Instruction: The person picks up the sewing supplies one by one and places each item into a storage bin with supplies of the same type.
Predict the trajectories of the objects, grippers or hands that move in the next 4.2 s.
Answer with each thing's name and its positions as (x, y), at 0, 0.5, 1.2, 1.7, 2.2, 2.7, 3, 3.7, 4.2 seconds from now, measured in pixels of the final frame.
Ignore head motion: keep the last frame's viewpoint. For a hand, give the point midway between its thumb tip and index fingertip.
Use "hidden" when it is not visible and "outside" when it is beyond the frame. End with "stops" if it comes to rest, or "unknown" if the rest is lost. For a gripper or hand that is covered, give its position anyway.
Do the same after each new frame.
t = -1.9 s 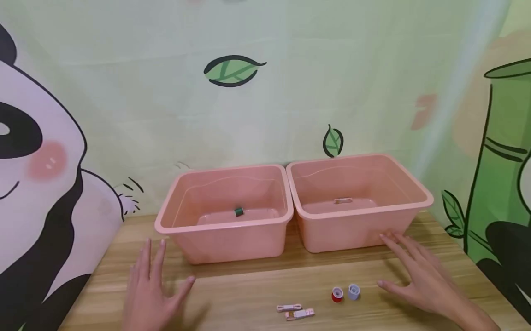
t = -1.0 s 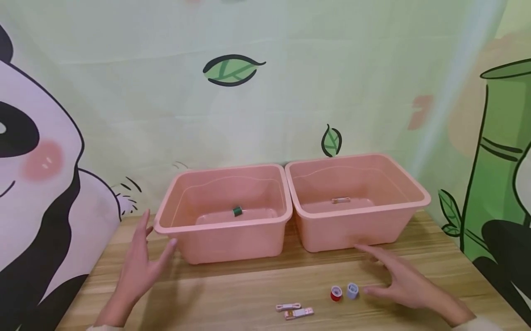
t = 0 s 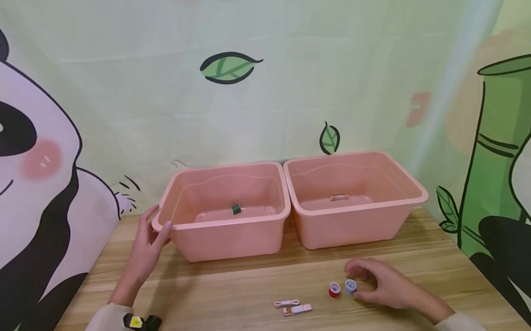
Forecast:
light blue thread spool: (350, 287) (350, 287) (351, 287) (353, 275) (349, 257) (345, 230) (340, 211) (320, 183) (298, 171)
right hand: (339, 275) (338, 279) (338, 279) (341, 268) (336, 251) (334, 227) (332, 207) (314, 185) (293, 173)

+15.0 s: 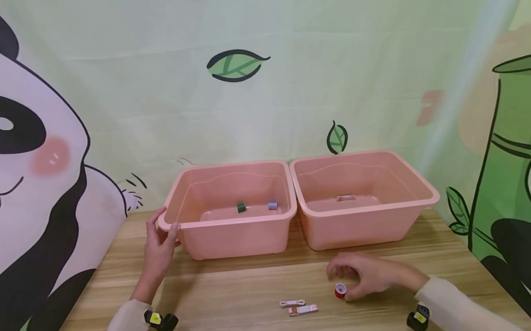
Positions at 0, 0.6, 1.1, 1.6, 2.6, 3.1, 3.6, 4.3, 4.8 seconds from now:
red thread spool: (340, 291) (339, 289) (339, 289) (339, 289) (342, 269) (340, 257) (336, 233) (330, 215) (312, 192)
right hand: (328, 278) (330, 281) (329, 281) (330, 281) (333, 263) (331, 251) (328, 230) (324, 211) (311, 191)

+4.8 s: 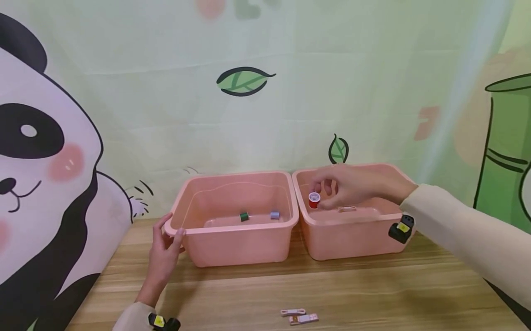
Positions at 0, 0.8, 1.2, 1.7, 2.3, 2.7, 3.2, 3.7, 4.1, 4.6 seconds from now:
red thread spool: (314, 200) (288, 179) (274, 175) (264, 170) (253, 174) (251, 178) (252, 180) (264, 215) stops
right hand: (312, 199) (284, 182) (272, 178) (262, 174) (252, 176) (249, 180) (250, 181) (250, 176) (250, 177) (253, 172)

